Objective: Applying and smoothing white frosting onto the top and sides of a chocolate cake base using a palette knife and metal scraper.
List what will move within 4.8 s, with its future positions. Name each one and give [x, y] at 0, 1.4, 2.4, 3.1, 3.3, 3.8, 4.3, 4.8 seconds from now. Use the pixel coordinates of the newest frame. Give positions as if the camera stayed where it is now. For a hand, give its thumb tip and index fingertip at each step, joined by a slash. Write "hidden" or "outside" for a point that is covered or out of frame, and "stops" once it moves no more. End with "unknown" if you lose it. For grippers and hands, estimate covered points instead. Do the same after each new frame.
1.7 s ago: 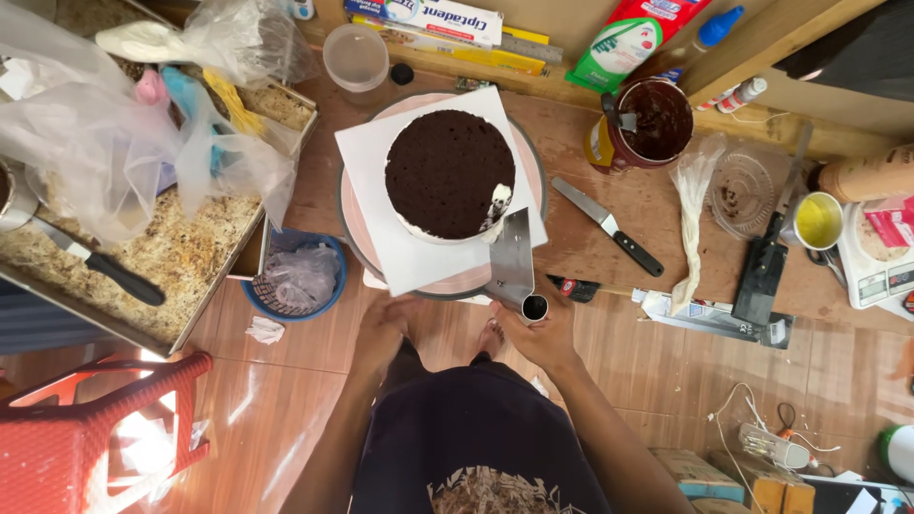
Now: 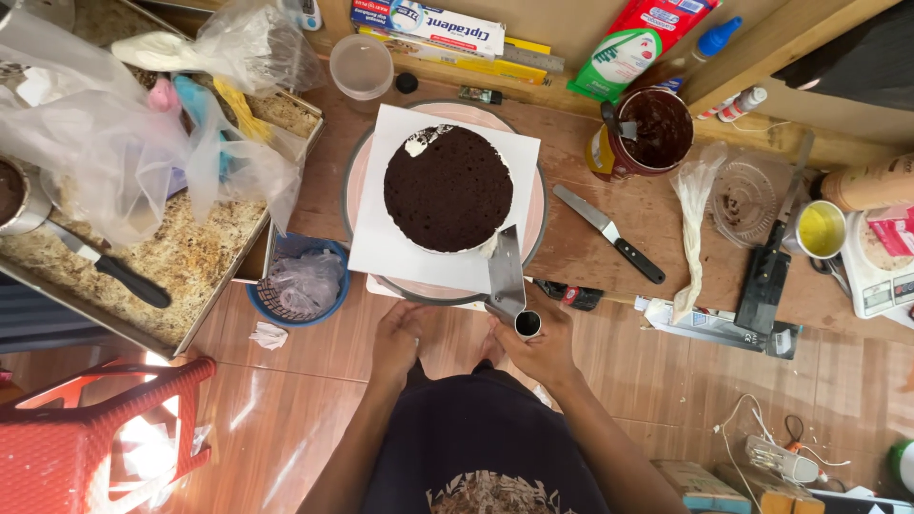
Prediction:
metal bench scraper: [508, 277] hidden [426, 313] [413, 322] [383, 318] [366, 286] [375, 324] [373, 324]
black-handled offset palette knife: [608, 231] [403, 219] [534, 344] [575, 172] [537, 201] [537, 233] [536, 237] [497, 267]
right hand: [493, 318]/[501, 309] [430, 251]/[419, 219] [587, 359]/[574, 323] [594, 255]/[582, 235] [591, 256]/[579, 233] [564, 274]/[573, 239] [578, 267]/[575, 241] [543, 288]/[536, 259]

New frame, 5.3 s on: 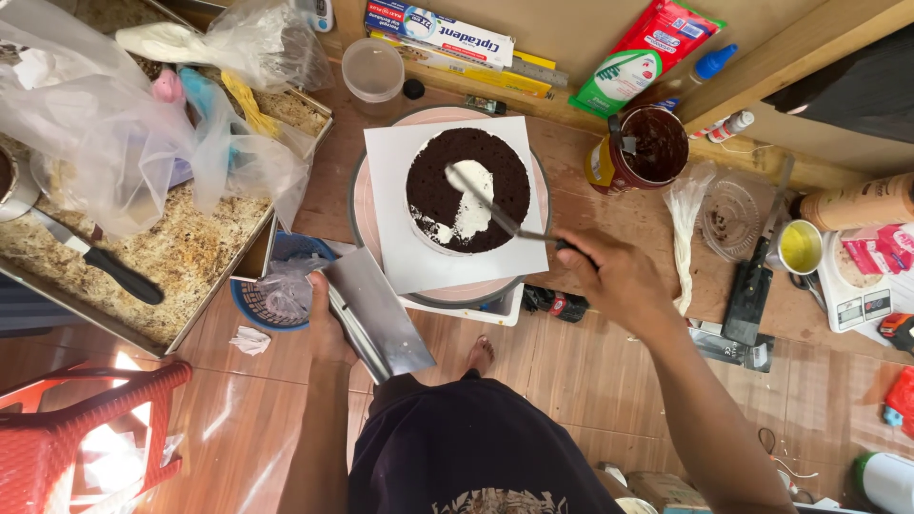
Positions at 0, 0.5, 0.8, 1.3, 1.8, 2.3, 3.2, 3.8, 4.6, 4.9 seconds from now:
metal bench scraper: [376, 314] [369, 316] [378, 332] [380, 325] [381, 321] [379, 323] [388, 334] [386, 326] [394, 342] [387, 328]
black-handled offset palette knife: [516, 228] [538, 259] [520, 287] [534, 287] [517, 243] [561, 277] [513, 286] [485, 269] [524, 306] [558, 247]
left hand: [309, 278]/[351, 266] [305, 283]/[349, 268] [323, 288]/[357, 282] [322, 285]/[361, 278] [321, 283]/[355, 272] [319, 287]/[353, 277] [337, 288]/[365, 285] [334, 287]/[364, 280] [345, 294]/[371, 291] [332, 288]/[360, 282]
right hand: [562, 252]/[560, 229] [588, 294]/[580, 265] [565, 313]/[563, 283] [583, 309]/[581, 278] [559, 270]/[560, 243] [598, 307]/[596, 276] [559, 312]/[555, 280] [529, 294]/[526, 268] [572, 329]/[569, 300] [601, 279]/[606, 255]

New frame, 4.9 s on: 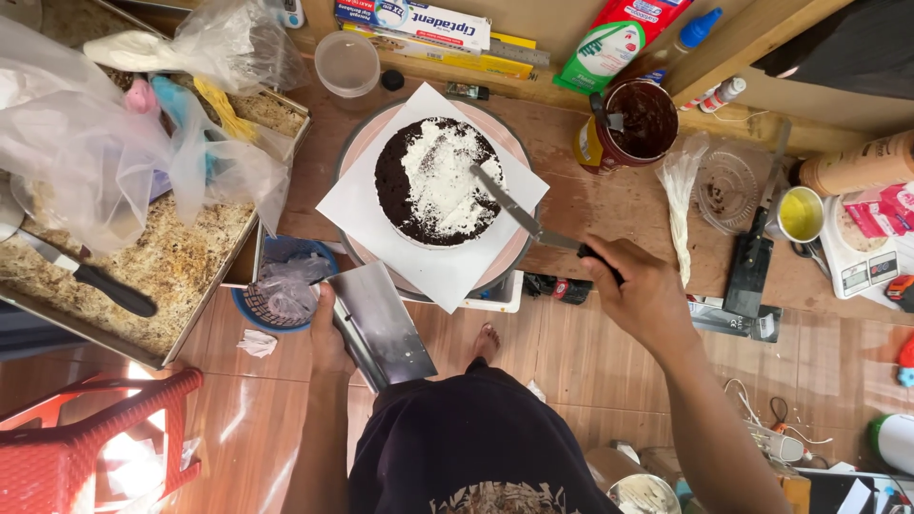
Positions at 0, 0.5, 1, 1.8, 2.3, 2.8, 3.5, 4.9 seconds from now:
black-handled offset palette knife: [540, 233] [547, 244] [540, 231] [524, 273] [545, 256] [521, 270] [533, 239] [513, 294]
right hand: [585, 263]/[588, 237] [583, 279]/[586, 250] [581, 267]/[581, 238] [564, 306]/[566, 278] [586, 289]/[590, 262] [558, 307]/[560, 278] [575, 275]/[579, 248] [564, 322]/[562, 294]

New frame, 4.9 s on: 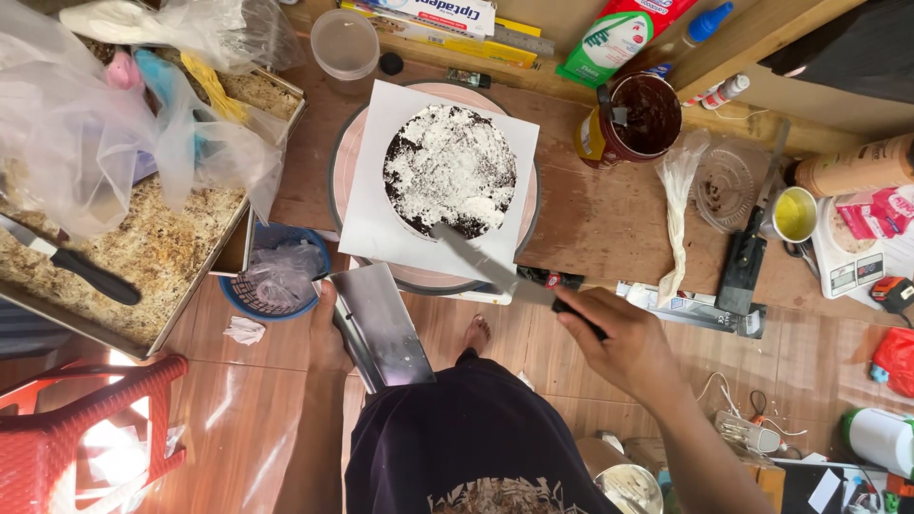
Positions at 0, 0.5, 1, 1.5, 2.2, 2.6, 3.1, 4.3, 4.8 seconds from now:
black-handled offset palette knife: [514, 284] [536, 252] [522, 266] [541, 248] [525, 276] [539, 260] [536, 264] [541, 255] [497, 297]
left hand: [322, 287]/[352, 278] [336, 290]/[368, 285] [331, 288]/[365, 284] [325, 287]/[357, 284] [339, 290]/[374, 287] [346, 293]/[377, 298] [340, 294]/[372, 292] [329, 294]/[360, 292] [323, 288]/[350, 291]
right hand: [565, 312]/[564, 284] [584, 276]/[581, 252] [563, 301]/[565, 271] [587, 276]/[586, 251] [565, 315]/[568, 287] [579, 298]/[581, 270] [578, 304]/[577, 276] [582, 297]/[583, 273] [548, 324]/[545, 295]

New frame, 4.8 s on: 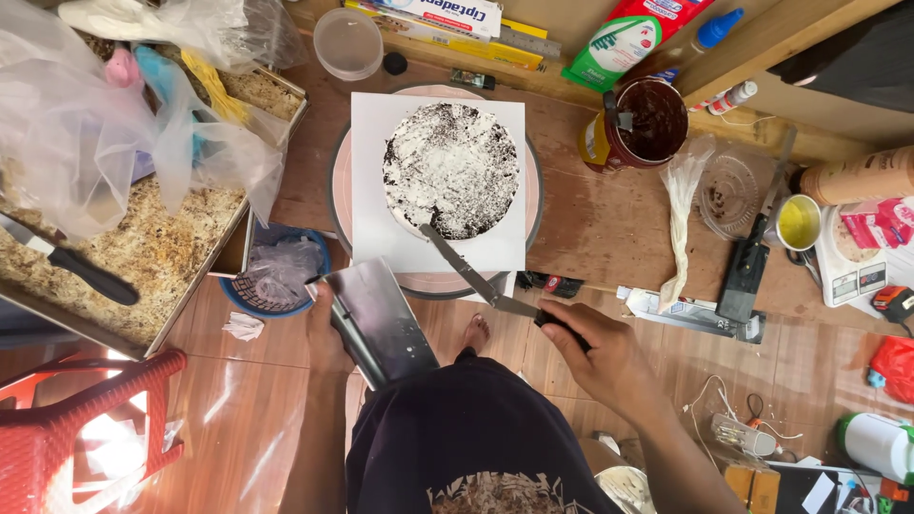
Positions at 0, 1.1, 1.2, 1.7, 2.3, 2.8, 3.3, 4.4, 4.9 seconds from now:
metal bench scraper: [378, 323] [367, 320] [367, 322] [376, 332] [382, 332] [383, 343] [369, 323] [387, 336] [388, 329]
black-handled offset palette knife: [497, 298] [541, 274] [533, 275] [499, 284] [490, 290] [520, 268] [529, 266] [535, 256] [550, 243]
right hand: [548, 327]/[545, 298] [581, 310]/[583, 285] [578, 313]/[580, 288] [540, 321]/[540, 293] [530, 326]/[534, 297] [567, 298]/[567, 274] [577, 298]/[578, 272] [579, 292]/[582, 268] [592, 282]/[592, 258]

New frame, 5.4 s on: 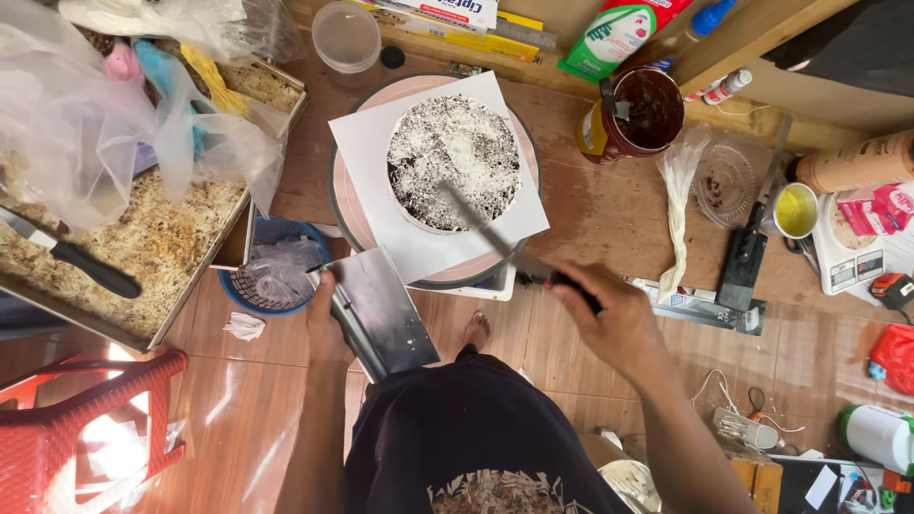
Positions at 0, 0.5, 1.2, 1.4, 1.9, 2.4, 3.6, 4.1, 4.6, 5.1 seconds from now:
metal bench scraper: [378, 313] [394, 323] [392, 319] [393, 319] [380, 308] [380, 305] [359, 311] [428, 324] [391, 316] [361, 302]
black-handled offset palette knife: [513, 256] [504, 256] [504, 214] [516, 181] [485, 210] [483, 218] [500, 220] [450, 261] [498, 267] [509, 254]
left hand: [326, 277]/[350, 274] [345, 283]/[373, 284] [345, 280]/[369, 283] [347, 280]/[370, 282] [329, 273]/[351, 269] [329, 271]/[352, 268] [285, 270]/[322, 260] [375, 253]/[408, 257] [335, 244]/[373, 244] [296, 256]/[322, 260]
right hand: [553, 298]/[555, 266] [545, 290]/[546, 261] [538, 255]/[541, 225] [553, 216]/[559, 189] [523, 235]/[521, 208] [525, 247]/[524, 215] [552, 242]/[524, 235] [515, 272]/[485, 258] [560, 273]/[528, 259] [562, 275]/[562, 250]

